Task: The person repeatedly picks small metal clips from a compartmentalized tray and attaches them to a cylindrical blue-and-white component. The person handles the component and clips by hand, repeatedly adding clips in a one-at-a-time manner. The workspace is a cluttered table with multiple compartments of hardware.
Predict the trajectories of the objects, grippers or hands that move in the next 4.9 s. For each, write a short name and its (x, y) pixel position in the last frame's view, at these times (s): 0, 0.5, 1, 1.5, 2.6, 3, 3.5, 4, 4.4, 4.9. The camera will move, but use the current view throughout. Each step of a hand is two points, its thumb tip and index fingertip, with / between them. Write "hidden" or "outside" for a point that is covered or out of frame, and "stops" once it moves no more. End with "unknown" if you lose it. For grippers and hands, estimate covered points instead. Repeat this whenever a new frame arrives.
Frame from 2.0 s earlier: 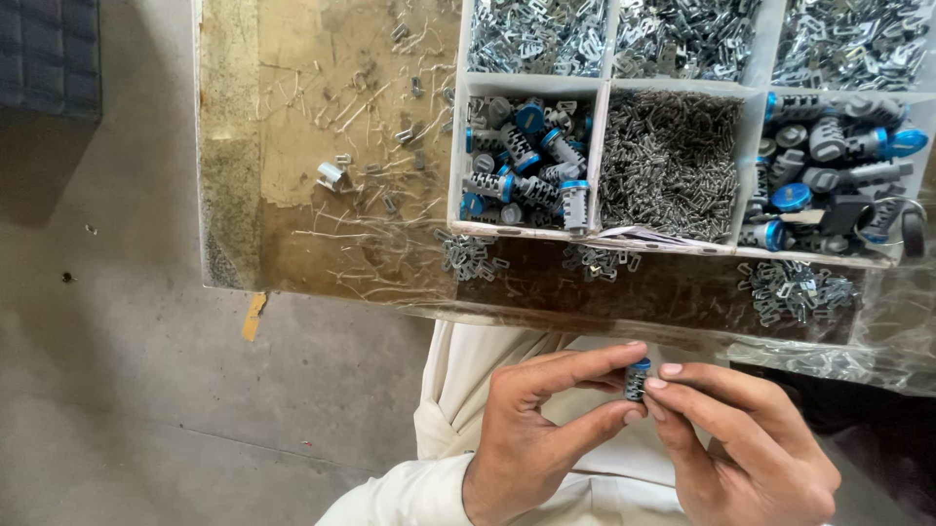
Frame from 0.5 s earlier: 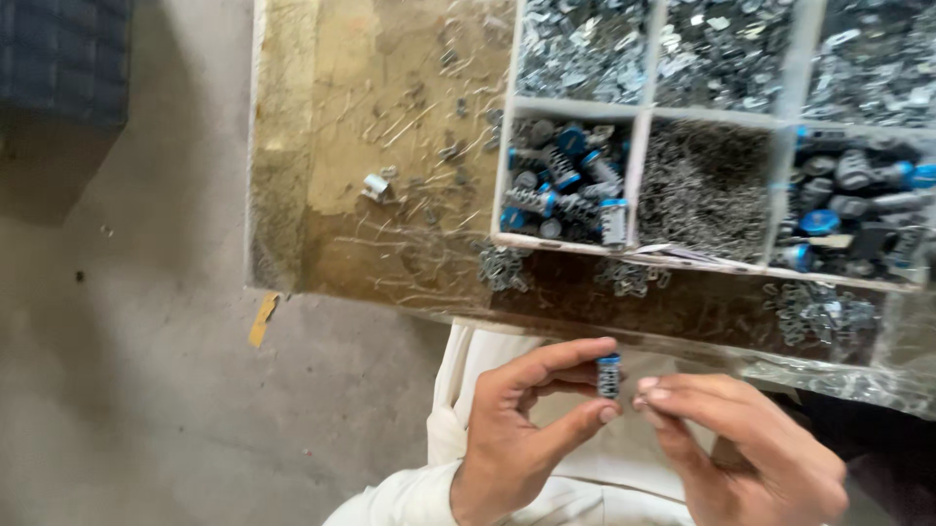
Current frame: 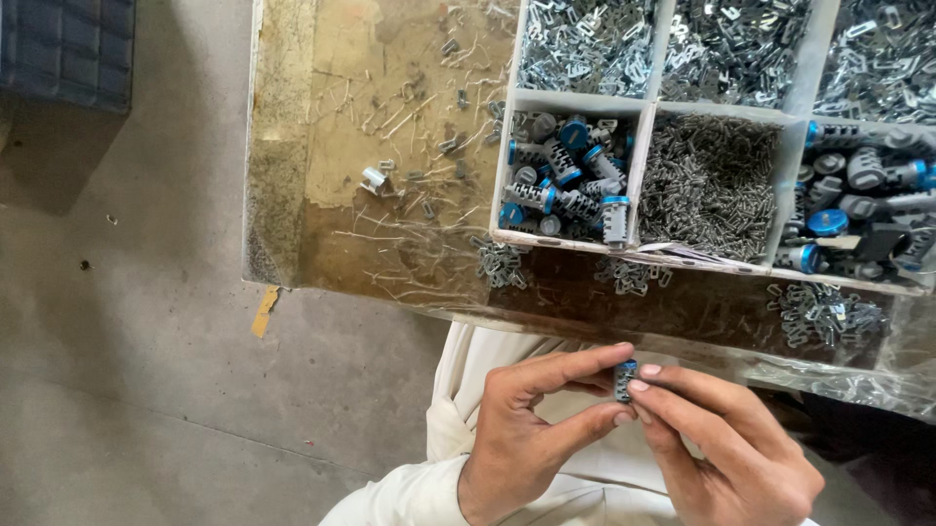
grey lock cylinder with blue cap: (624, 381) (617, 369) (633, 377) (632, 379) (642, 386) (642, 393) (633, 391) (651, 389) (642, 398) hidden
black-headed keys on a ring: (889, 243) (889, 243) (889, 243) (889, 243) (889, 243) (889, 243) (803, 325) (733, 392) (665, 394) hidden
small metal clip: hidden hidden (649, 369) (660, 397) hidden hidden hidden hidden hidden hidden
left hand: (626, 416)/(626, 345) (622, 407)/(616, 338) (638, 417)/(631, 345) (636, 417)/(629, 347) (629, 403)/(645, 355) (640, 406)/(653, 379) (618, 397)/(627, 369) (638, 391)/(651, 368) (637, 409)/(636, 365) (631, 245)/(629, 164)
right hand: (639, 397)/(648, 375) (673, 325)/(676, 292) (659, 383)/(671, 359) (674, 395)/(682, 377) (662, 391)/(675, 359) (656, 419)/(666, 393) (917, 259)/outside (743, 402)/(754, 373) (675, 421)/(673, 382) (845, 387)/(854, 329)

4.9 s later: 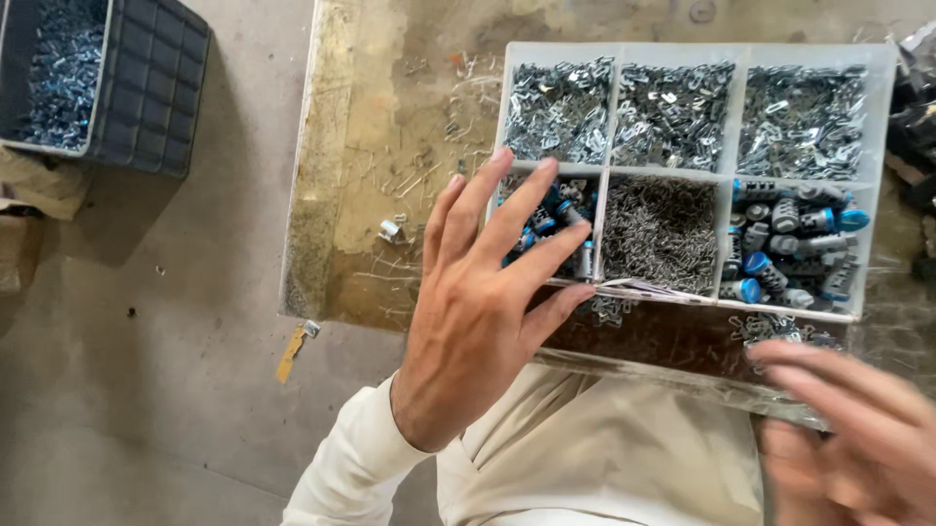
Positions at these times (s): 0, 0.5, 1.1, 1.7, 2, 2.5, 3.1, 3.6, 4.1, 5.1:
grey lock cylinder with blue cap: (584, 259) (617, 270) (666, 286) (692, 196) (698, 206) stops
left hand: (590, 290)/(582, 226) (654, 422)/(665, 369) (645, 324)/(673, 255) (673, 229)/(706, 159) (683, 239)/(716, 165) (677, 251)/(713, 180) (674, 240)/(714, 173) (671, 237)/(717, 176) (678, 242)/(719, 167) (687, 246)/(716, 174)
right hand: (784, 414)/(787, 363) (677, 400)/(697, 359) (730, 284)/(754, 224) (713, 254)/(727, 218) (719, 251)/(736, 228) (732, 245)/(744, 239) (717, 263)/(732, 242) (722, 269)/(735, 256) (714, 267)/(734, 246) (740, 268)/(748, 263)

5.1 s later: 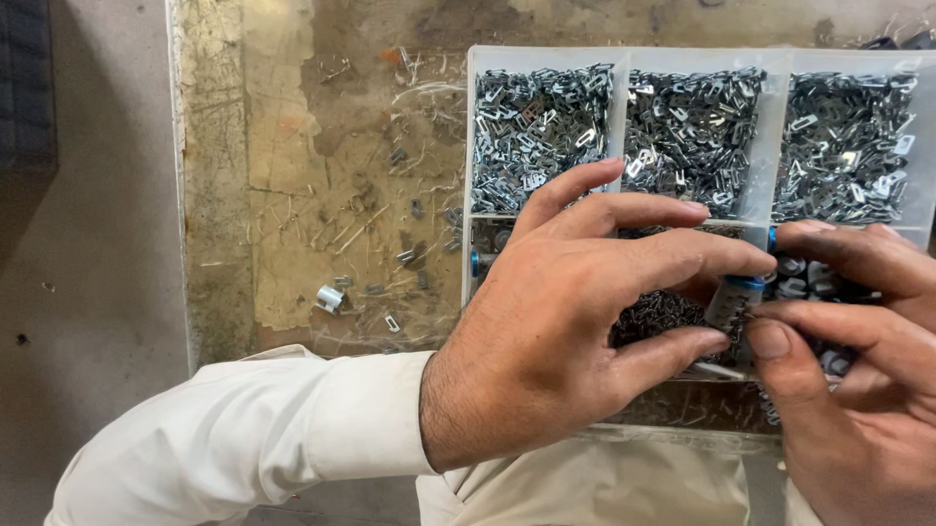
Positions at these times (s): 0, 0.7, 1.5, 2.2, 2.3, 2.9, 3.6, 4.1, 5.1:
grey lock cylinder with blue cap: (733, 302) (727, 313) (730, 302) (727, 318) (728, 318) (731, 322) (724, 291) (729, 320) (714, 286)
left hand: (718, 353)/(764, 264) (705, 353)/(784, 280) (700, 341)/(766, 268) (707, 363)/(756, 284) (706, 368)/(758, 285) (709, 356)/(784, 292) (706, 339)/(761, 254) (704, 370)/(757, 284) (696, 325)/(756, 248)
right hand: (756, 329)/(764, 320) (737, 327)/(762, 321) (735, 324)/(759, 309) (752, 331)/(765, 333) (759, 337)/(770, 334) (754, 333)/(774, 331) (713, 340)/(749, 311) (778, 316)/(777, 324) (717, 335)/(744, 295)

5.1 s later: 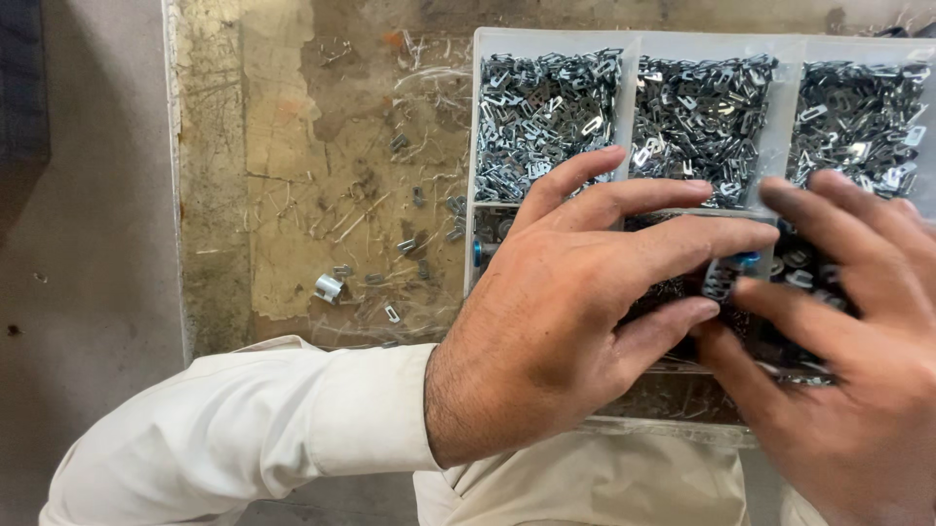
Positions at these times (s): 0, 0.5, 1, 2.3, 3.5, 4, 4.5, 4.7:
grey lock cylinder with blue cap: (727, 275) (729, 291) (752, 277) outside (646, 482) (647, 473) (658, 494) (646, 491)
black-headed keys on a ring: hidden hidden hidden outside (830, 314) stops
left hand: (707, 315)/(771, 235) (707, 335)/(765, 252) (714, 315)/(799, 236) outside/(669, 505) (652, 522)/(648, 450) (657, 516)/(648, 438) outside/(667, 456) (644, 525)/(654, 454)
right hand: (725, 327)/(753, 287) (743, 318)/(759, 314) (783, 300)/(779, 286) outside (739, 418)/(754, 390) (688, 488)/(704, 470) (667, 491)/(681, 474) (665, 477)/(677, 458)

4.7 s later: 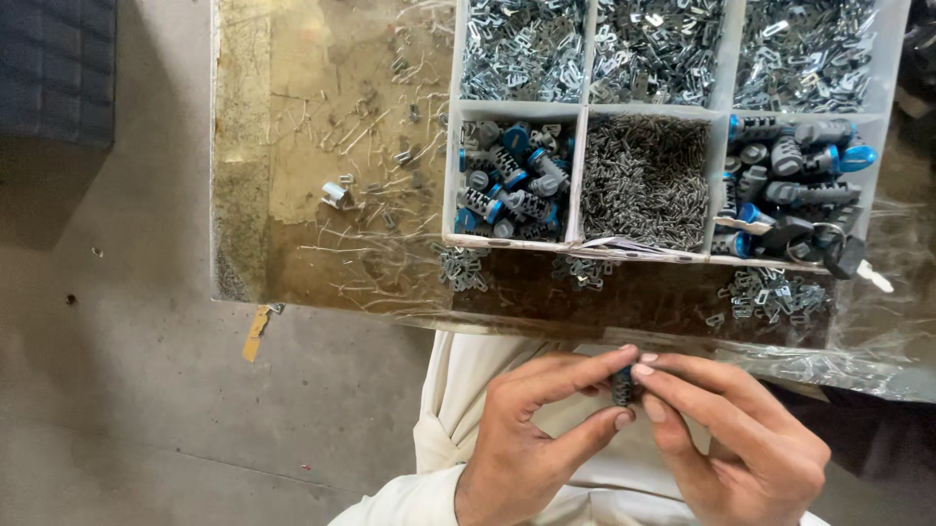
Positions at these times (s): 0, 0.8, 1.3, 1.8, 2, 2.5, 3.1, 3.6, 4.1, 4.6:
grey lock cylinder with blue cap: (623, 384) (478, 355) (491, 349) (515, 351) (514, 352) (521, 352) (515, 353) (492, 353) (500, 356) (525, 372)
small metal clip: hidden hidden hidden hidden hidden hidden hidden hidden (532, 339) (540, 360)
left hand: (622, 420)/(630, 346) (487, 384)/(472, 332) (499, 379)/(488, 324) (524, 381)/(512, 323) (523, 382)/(513, 326) (528, 381)/(518, 325) (525, 384)/(513, 328) (502, 380)/(486, 326) (510, 384)/(494, 329) (534, 403)/(521, 344)
right hand: (648, 390)/(657, 366) (523, 321)/(508, 280) (528, 329)/(522, 289) (553, 338)/(548, 308) (557, 353)/(543, 323) (564, 353)/(554, 326) (558, 360)/(554, 336) (525, 342)/(511, 305) (563, 355)/(566, 333) (561, 375)/(562, 352)

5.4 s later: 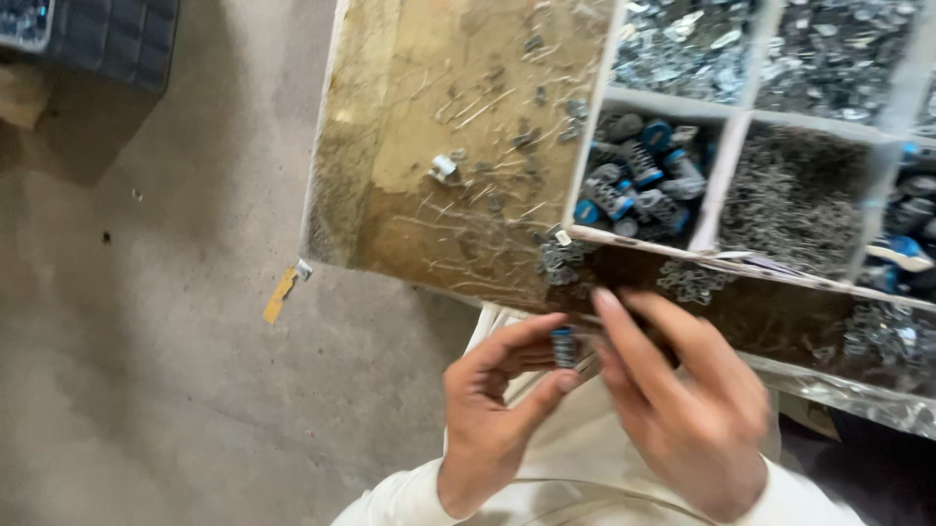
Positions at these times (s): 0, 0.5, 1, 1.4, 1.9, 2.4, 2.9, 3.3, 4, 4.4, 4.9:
grey lock cylinder with blue cap: (565, 348) (630, 368) (654, 380) (657, 378) (641, 371) (649, 374) (656, 379) (565, 349) (558, 343) (565, 345) (635, 372)
left hand: (574, 381)/(560, 320) (635, 402)/(627, 338) (658, 415)/(654, 346) (661, 415)/(654, 346) (647, 406)/(636, 340) (655, 413)/(644, 343) (660, 415)/(653, 344) (576, 382)/(565, 320) (565, 374)/(553, 314) (571, 377)/(557, 315) (641, 411)/(630, 341)
right hand: (606, 344)/(603, 303) (660, 390)/(671, 361) (676, 386)/(693, 365) (691, 388)/(699, 360) (722, 349)/(737, 323) (687, 394)/(696, 370) (675, 397)/(682, 372) (613, 341)/(596, 288) (609, 349)/(595, 302) (626, 343)/(625, 307) (666, 379)/(678, 356)

